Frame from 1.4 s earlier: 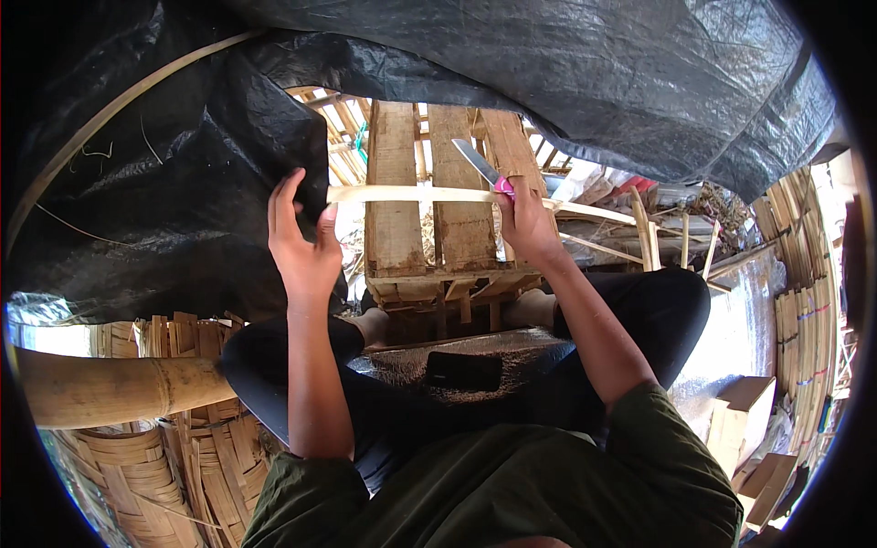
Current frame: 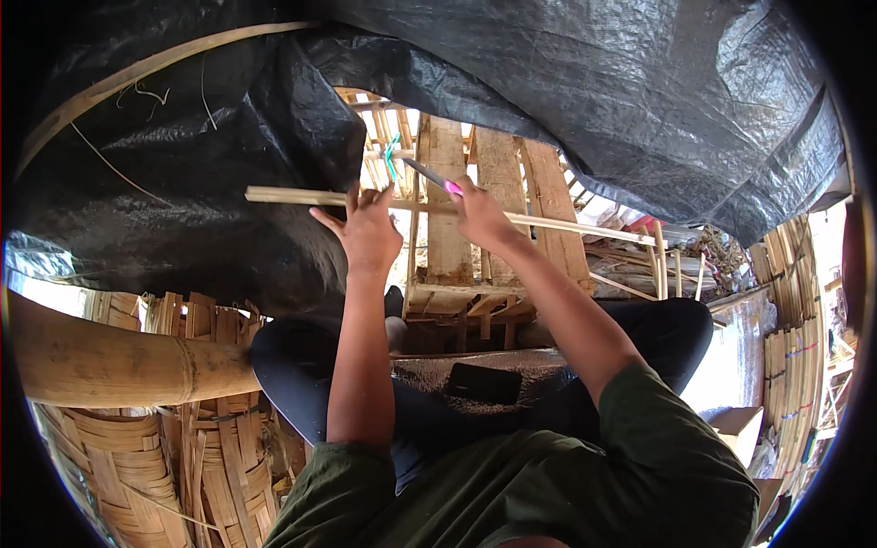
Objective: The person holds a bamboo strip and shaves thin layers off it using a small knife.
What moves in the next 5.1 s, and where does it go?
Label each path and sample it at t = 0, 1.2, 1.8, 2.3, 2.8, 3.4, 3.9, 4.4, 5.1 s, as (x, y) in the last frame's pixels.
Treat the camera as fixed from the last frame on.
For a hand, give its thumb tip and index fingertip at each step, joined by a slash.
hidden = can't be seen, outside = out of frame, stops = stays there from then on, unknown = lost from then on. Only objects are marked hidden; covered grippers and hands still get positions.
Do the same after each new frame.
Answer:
long pale bamboo strip: (432, 208) (483, 189) (487, 223) (493, 220) (519, 207) stops
small knife with pink handle: (444, 184) (552, 146) (533, 119) (514, 156) (507, 169) (494, 195) (515, 148) (503, 152) (538, 151)
left hand: (380, 222)/(388, 194) (316, 215)/(322, 205) (413, 235)/(407, 231) (432, 247)/(436, 224) (507, 224)/(512, 196) (485, 214)/(510, 198) (541, 260)/(522, 195) (481, 203)/(538, 174) (407, 185)/(468, 166)
right hand: (457, 205)/(457, 192) (563, 157)/(564, 160) (543, 117)/(518, 123) (510, 148)/(499, 158) (499, 146)/(482, 149) (478, 185)/(484, 139) (528, 124)/(505, 109) (522, 134)/(497, 129) (526, 133)/(506, 153)

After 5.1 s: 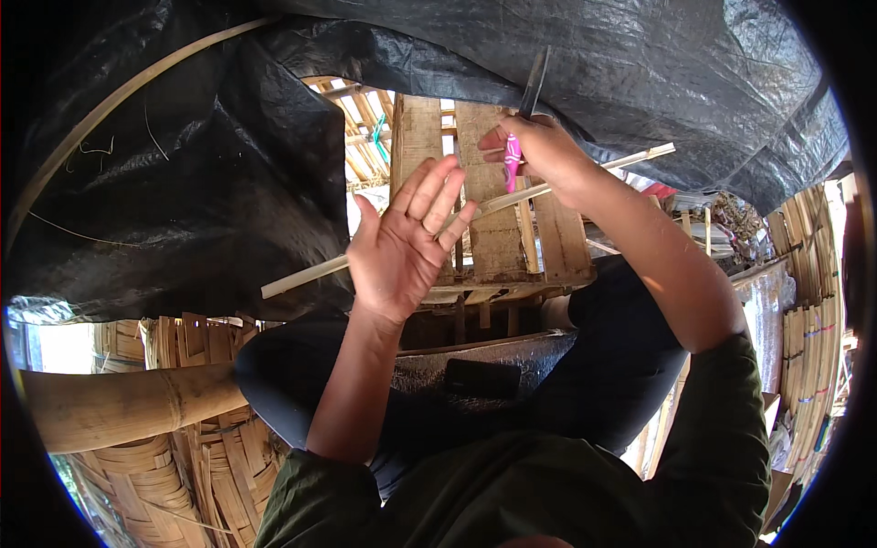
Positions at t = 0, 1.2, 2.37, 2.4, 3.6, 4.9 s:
long pale bamboo strip: (477, 211) (477, 202) (495, 198) (492, 199) (466, 205) (471, 202)
small knife with pink handle: (519, 126) (554, 135) (574, 180) (571, 182) (594, 171) (587, 172)
left hand: (359, 188)/(429, 156) (394, 239)/(389, 241) (389, 222)/(401, 210) (390, 221)/(401, 209) (447, 212)/(434, 211) (449, 213)/(436, 209)
right hand: (501, 107)/(482, 131) (561, 145)/(564, 157) (573, 188)/(578, 171) (569, 190)/(573, 173) (595, 169)/(597, 182) (590, 175)/(596, 181)

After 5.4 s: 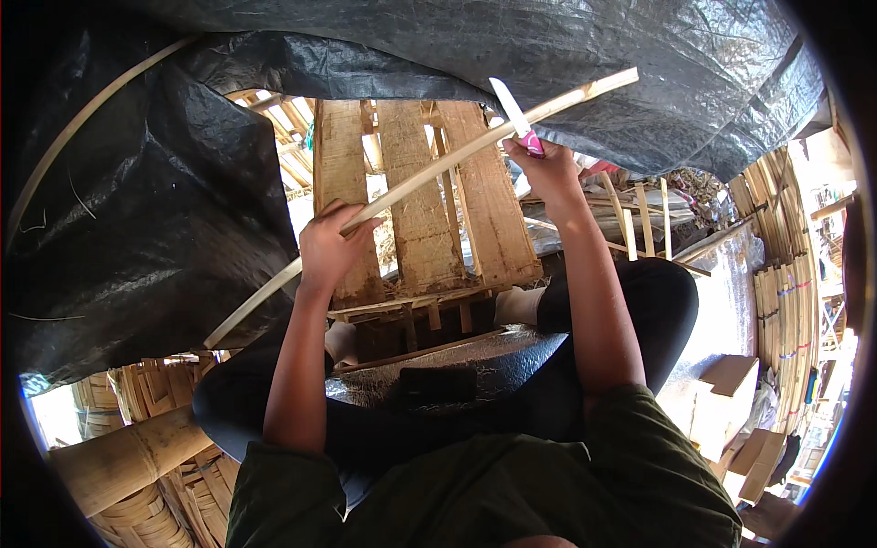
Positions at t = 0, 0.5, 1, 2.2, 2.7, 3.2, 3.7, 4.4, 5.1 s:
long pale bamboo strip: (415, 181) (420, 178) (421, 179) (754, 51) (482, 81) (407, 232) (405, 232) (418, 220) (419, 216)
small knife with pink handle: (525, 132) (528, 126) (525, 132) hidden hidden hidden hidden (465, 247) (466, 244)
left hand: (377, 221)/(365, 210) (373, 213)/(364, 209) (368, 208)/(358, 213) (405, 233)/(397, 179) (324, 237)/(264, 154) (317, 270)/(317, 260) (322, 278)/(320, 267) (345, 257)/(325, 272) (345, 251)/(326, 266)

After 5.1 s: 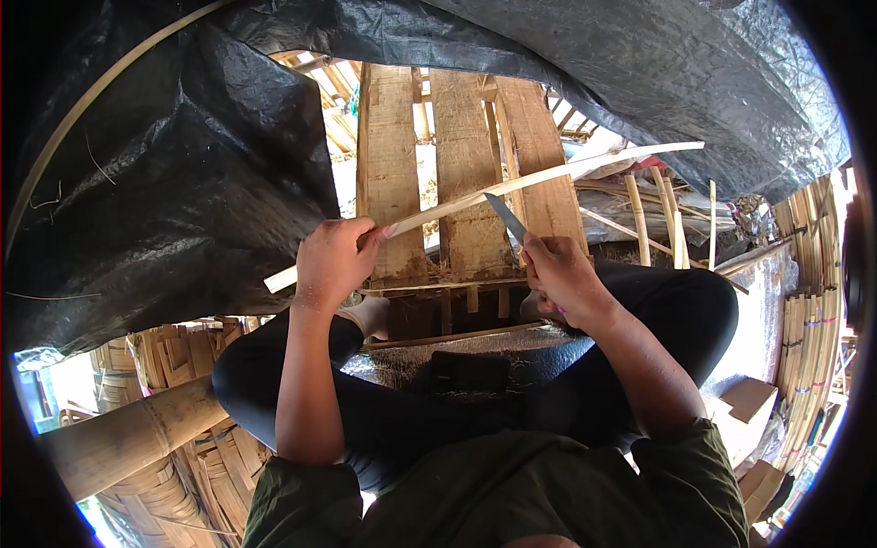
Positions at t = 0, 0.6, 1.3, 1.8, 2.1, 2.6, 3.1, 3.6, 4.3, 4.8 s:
long pale bamboo strip: (473, 199) (475, 197) (487, 195) (479, 199) (481, 197) (486, 211) (472, 216) (471, 213) (478, 218) (481, 218)
small knife with pink handle: (521, 234) (521, 231) (520, 202) (516, 196) (519, 198) (478, 215) (465, 213) (476, 215) stops
left hand: (390, 229)/(366, 242) (390, 226)/(365, 243) (408, 229)/(384, 235) (409, 229)/(384, 236) (402, 230)/(383, 231) (382, 248)/(362, 254) (382, 244)/(364, 253) (385, 240)/(368, 248) (408, 242)/(383, 248) (409, 242)/(384, 250)
right hand: (525, 235)/(528, 264) (525, 231)/(528, 260) (518, 211)/(530, 228) (533, 221)/(534, 219) (523, 210)/(533, 214) (502, 232)/(508, 213) (484, 242)/(487, 234) (487, 232)/(488, 231) (495, 238)/(510, 241) (487, 227)/(505, 241)

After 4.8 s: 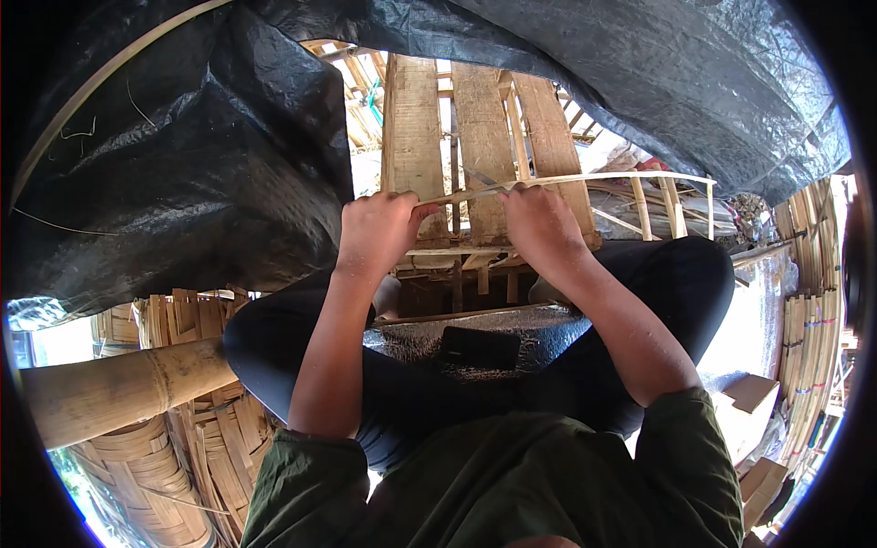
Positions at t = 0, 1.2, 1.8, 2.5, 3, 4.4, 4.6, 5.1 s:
long pale bamboo strip: (499, 188) (527, 171) (533, 167) (512, 187) (514, 185) (500, 188) stops
left hand: (431, 207)/(407, 216) (431, 205)/(413, 216) (436, 204)/(411, 219) (432, 213)/(415, 216) (429, 214)/(418, 218) (444, 207)/(425, 209) stops
right hand: (503, 197)/(520, 212) (498, 189)/(503, 195) (500, 190)/(508, 200) (506, 199)/(513, 225) (503, 198)/(511, 221) (522, 204)/(521, 207) (524, 201)/(523, 203) (520, 205)/(524, 200)

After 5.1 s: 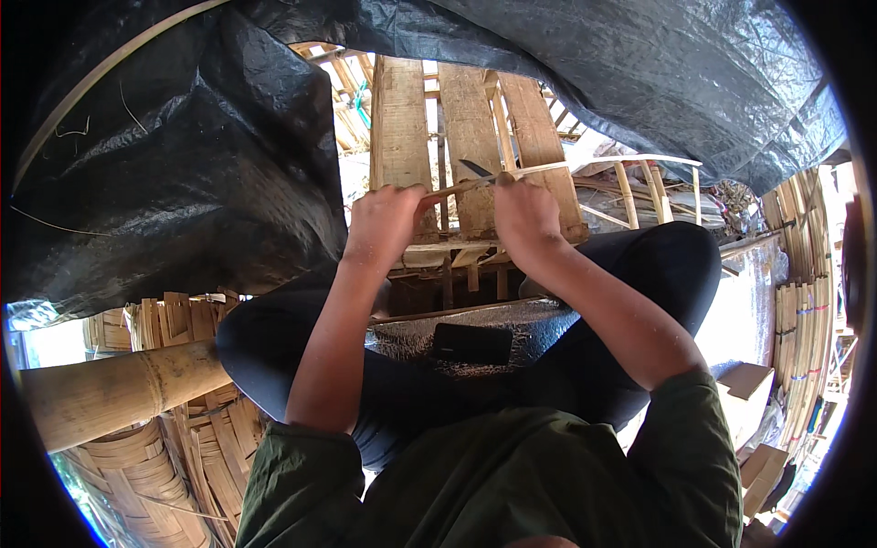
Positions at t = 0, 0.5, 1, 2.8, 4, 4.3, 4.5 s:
small knife with pink handle: (489, 177) (501, 184) (499, 181) (490, 196) (495, 188) stops
right hand: (507, 199)/(511, 194) (497, 189)/(497, 206) (513, 192)/(521, 192) (497, 198)/(498, 218) (495, 223)/(511, 209) (503, 212)/(509, 207) (499, 195)/(505, 206)

